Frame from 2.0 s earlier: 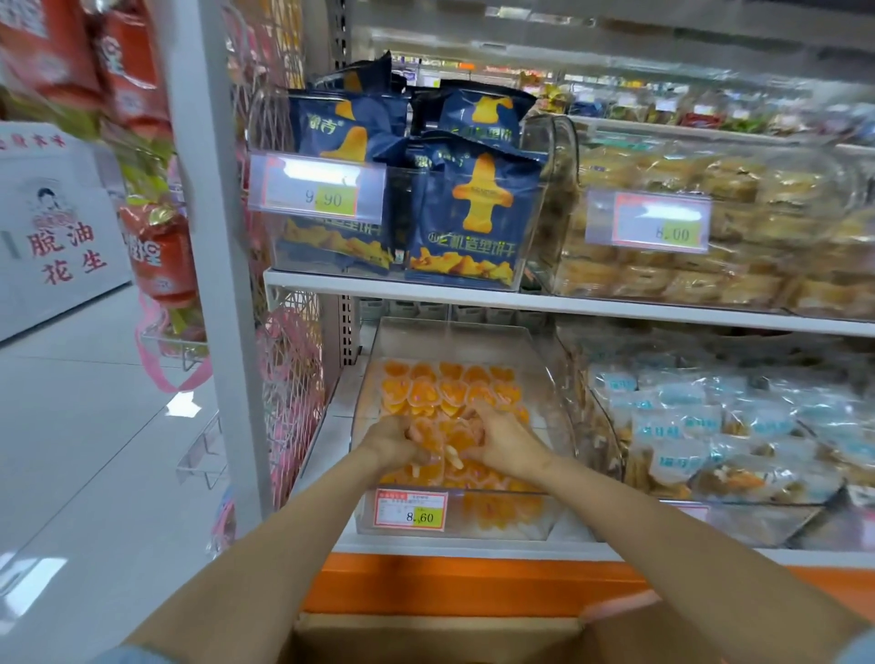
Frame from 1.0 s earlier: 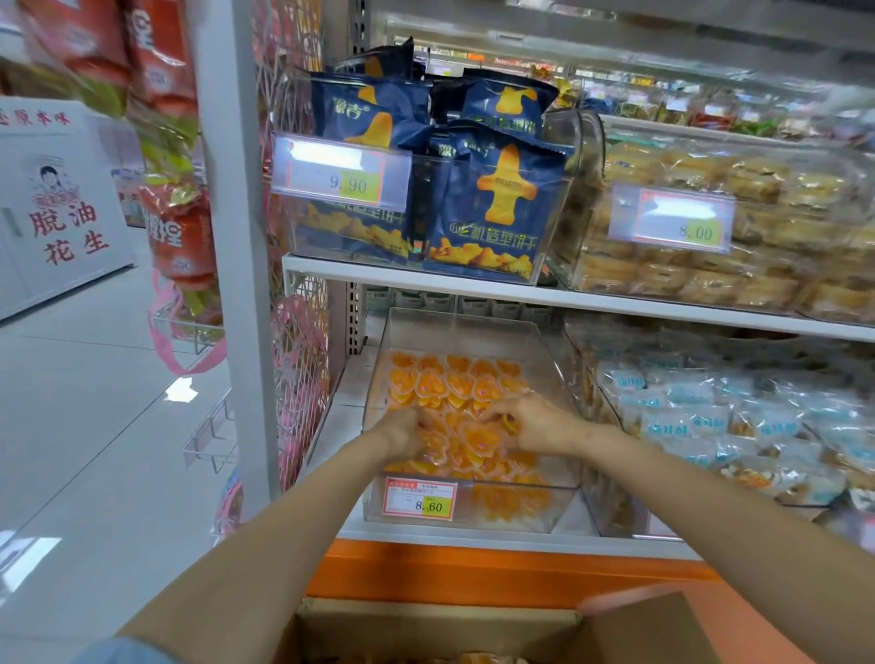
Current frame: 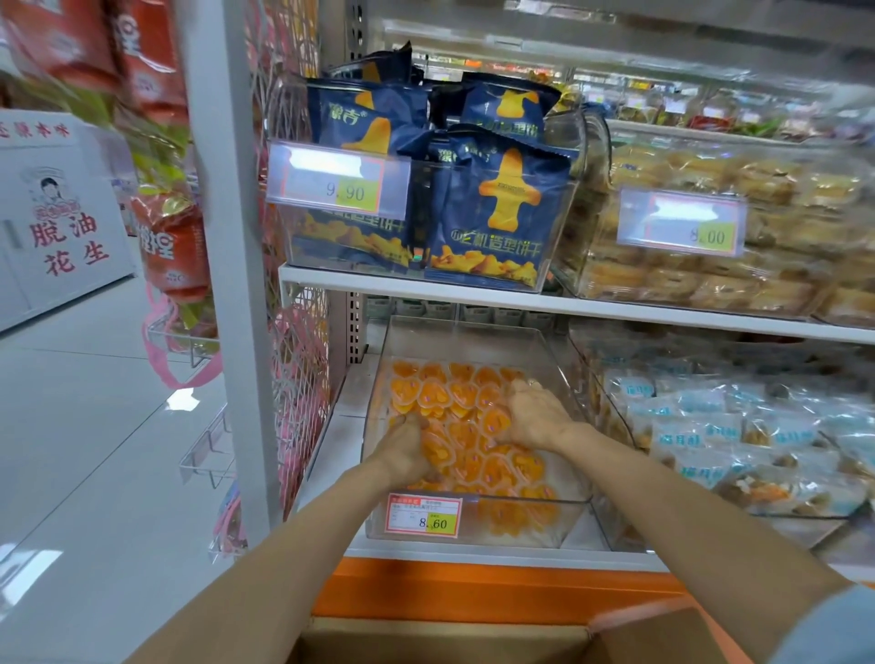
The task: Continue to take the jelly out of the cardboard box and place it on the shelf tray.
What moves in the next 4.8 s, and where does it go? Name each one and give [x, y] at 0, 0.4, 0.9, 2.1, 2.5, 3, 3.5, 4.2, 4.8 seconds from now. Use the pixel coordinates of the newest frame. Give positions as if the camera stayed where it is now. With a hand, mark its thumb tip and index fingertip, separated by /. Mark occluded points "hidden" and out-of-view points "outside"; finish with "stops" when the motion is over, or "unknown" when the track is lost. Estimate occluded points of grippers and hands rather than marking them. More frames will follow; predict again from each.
orange jelly cup: [435, 446] [437, 445] [444, 433] [462, 413] [463, 414] [490, 420] [464, 422] stops
left hand: [444, 476]/[428, 416] [443, 470]/[417, 431] [440, 427]/[426, 412] [470, 440]/[465, 392] [473, 437]/[467, 392] [500, 438]/[498, 403] [471, 436]/[467, 405] [460, 432]/[467, 406] [467, 431]/[474, 399]
right hand: [484, 439]/[503, 395] [483, 427]/[490, 385] [530, 428]/[518, 413] [544, 404]/[529, 400] [548, 400]/[536, 397] [556, 397]/[544, 395] [503, 431]/[491, 394] [504, 440]/[495, 400] [516, 401]/[503, 377]

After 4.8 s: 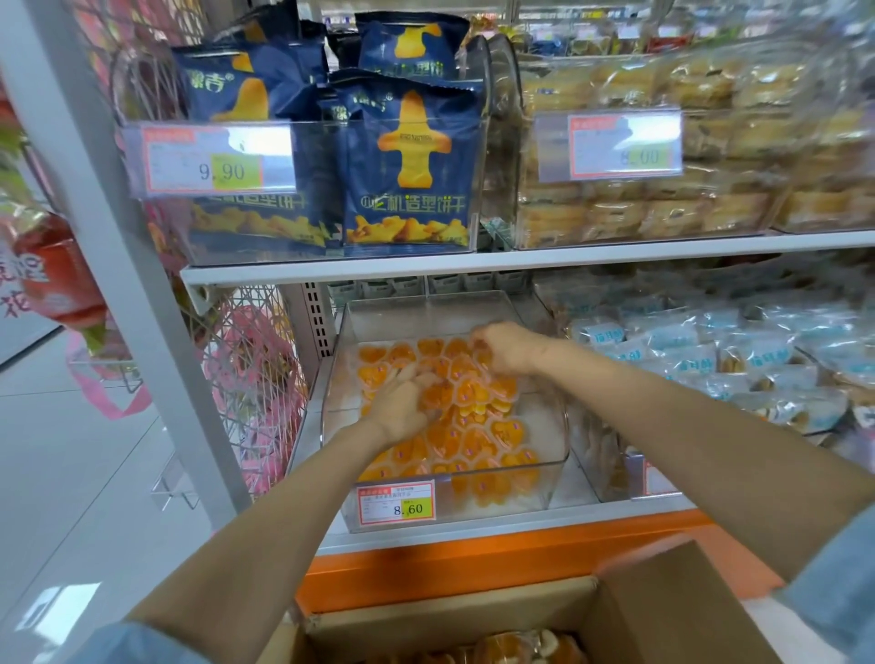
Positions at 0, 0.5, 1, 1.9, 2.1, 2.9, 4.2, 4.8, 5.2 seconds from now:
orange jelly cup: hidden hidden hidden hidden hidden [454, 606] [396, 403] stops
orange jelly cup: hidden hidden hidden hidden outside [547, 580] [486, 432] [511, 399] [511, 397]
orange jelly cup: hidden hidden hidden hidden hidden [480, 609] [438, 436] stops
left hand: [440, 407]/[444, 374] [435, 441]/[438, 409] outside outside outside outside/[480, 589] [418, 409]/[402, 398] [411, 394]/[390, 397] [407, 394]/[386, 395]
right hand: [486, 368]/[471, 346] [482, 407]/[469, 398] outside outside outside [551, 616]/[511, 571] [467, 461]/[466, 417] [481, 429]/[500, 403] [479, 429]/[493, 402]

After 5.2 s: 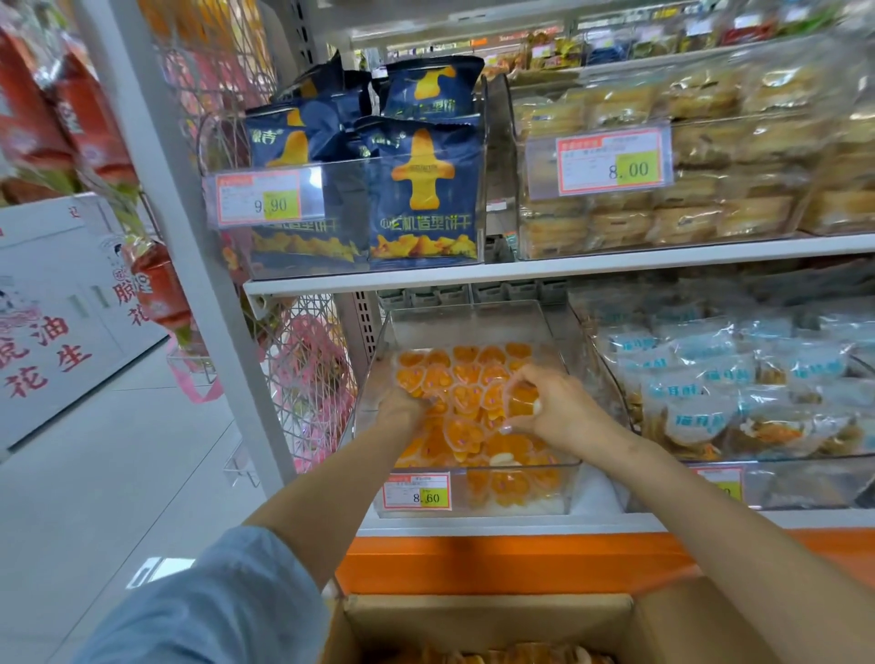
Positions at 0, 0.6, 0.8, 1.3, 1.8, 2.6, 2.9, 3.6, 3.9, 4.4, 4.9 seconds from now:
orange jelly cup: [522, 398] [513, 399] [515, 397] [471, 394] [434, 419] [407, 378] [415, 401] [432, 402] [432, 402] hidden hidden
orange jelly cup: [462, 434] [462, 434] [462, 434] [462, 434] [462, 434] [462, 434] [462, 434] [462, 434] [450, 439] [442, 443] [456, 428]
left hand: [439, 397]/[421, 397] [438, 400]/[426, 400] [440, 401]/[428, 399] [461, 413]/[459, 400] [440, 443]/[421, 412] [351, 423]/[341, 399] [365, 434]/[357, 403] [363, 431]/[355, 386] [362, 434]/[358, 394] [369, 425]/[368, 387] [440, 424]/[435, 412]
right hand: [493, 428]/[504, 403] [490, 420]/[494, 378] [489, 418]/[496, 380] [474, 420]/[463, 372] [437, 423]/[432, 406] [416, 379]/[414, 372] [411, 394]/[415, 391] [441, 393]/[474, 382] [454, 440]/[453, 421] [459, 432]/[429, 422] [462, 406]/[458, 377]

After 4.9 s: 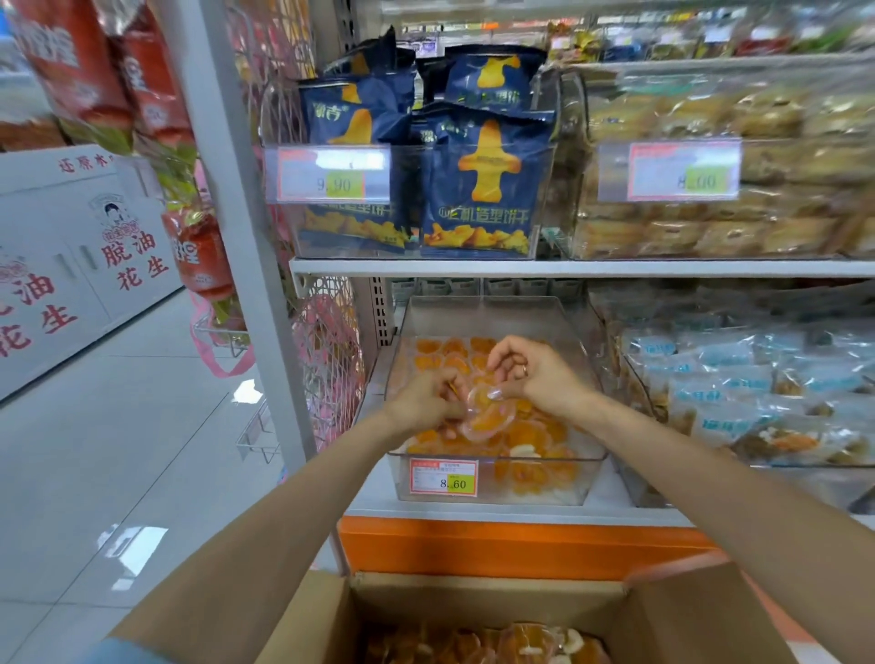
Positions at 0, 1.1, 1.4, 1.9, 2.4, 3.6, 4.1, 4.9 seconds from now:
orange jelly cup: [526, 440] [526, 440] [526, 440] [530, 439] [534, 397] [486, 427] hidden hidden
orange jelly cup: [487, 418] [453, 399] [460, 402] hidden hidden hidden hidden hidden
left hand: [470, 413]/[468, 401] [391, 389]/[387, 374] [392, 396]/[392, 379] [532, 462]/[533, 413] [542, 424]/[552, 387] [413, 413]/[408, 376] [461, 546]/[463, 512] outside
right hand: [492, 397]/[492, 369] [443, 395]/[438, 396] [455, 382]/[458, 390] [575, 382]/[575, 384] [546, 383]/[541, 385] [468, 423]/[474, 416] [500, 507]/[491, 504] outside

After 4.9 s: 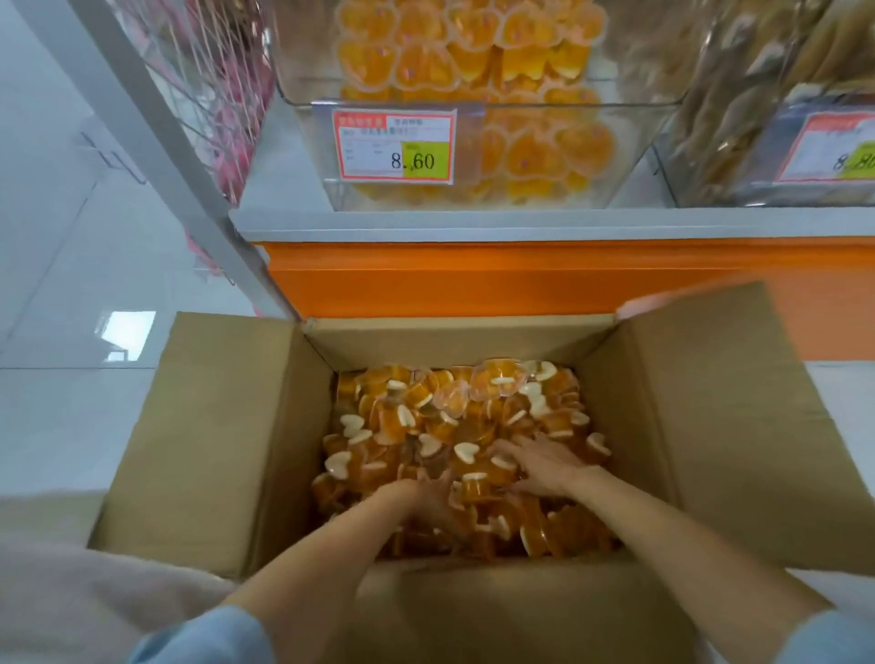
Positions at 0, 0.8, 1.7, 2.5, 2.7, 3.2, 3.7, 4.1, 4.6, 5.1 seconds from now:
orange jelly cup: hidden [503, 458] outside outside outside outside outside [506, 61] [482, 72] [477, 76]
left hand: [473, 535]/[454, 470] [475, 492]/[473, 455] outside outside outside outside outside [311, 10]/outside outside outside
right hand: [507, 484]/[485, 447] [514, 461]/[498, 443] outside outside outside outside outside [490, 55]/[513, 55] [477, 69]/[504, 70] outside/[539, 3]

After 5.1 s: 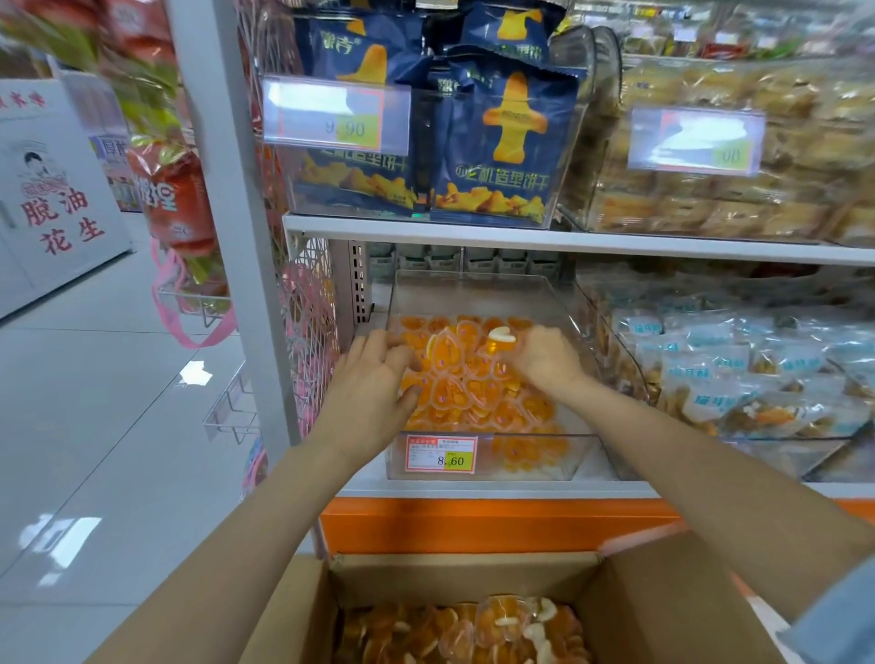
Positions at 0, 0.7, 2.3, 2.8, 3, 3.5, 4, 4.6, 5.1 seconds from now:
orange jelly cup: [468, 334] [468, 334] [468, 334] hidden hidden hidden hidden [473, 328] [549, 388]
orange jelly cup: [502, 342] [514, 376] [510, 359] [538, 373] [537, 378] [534, 388] [541, 388] [549, 389] hidden
left hand: [418, 380]/[415, 361] [497, 387]/[479, 377] [490, 386]/[480, 384] [517, 354]/[525, 355] unknown
right hand: [498, 355]/[514, 362] [496, 354]/[497, 368] [528, 367]/[531, 357] [620, 387]/[613, 389] [623, 393]/[613, 394] [620, 394]/[613, 393] [616, 396]/[609, 395] [619, 392]/[612, 391] [575, 417]/[573, 342]

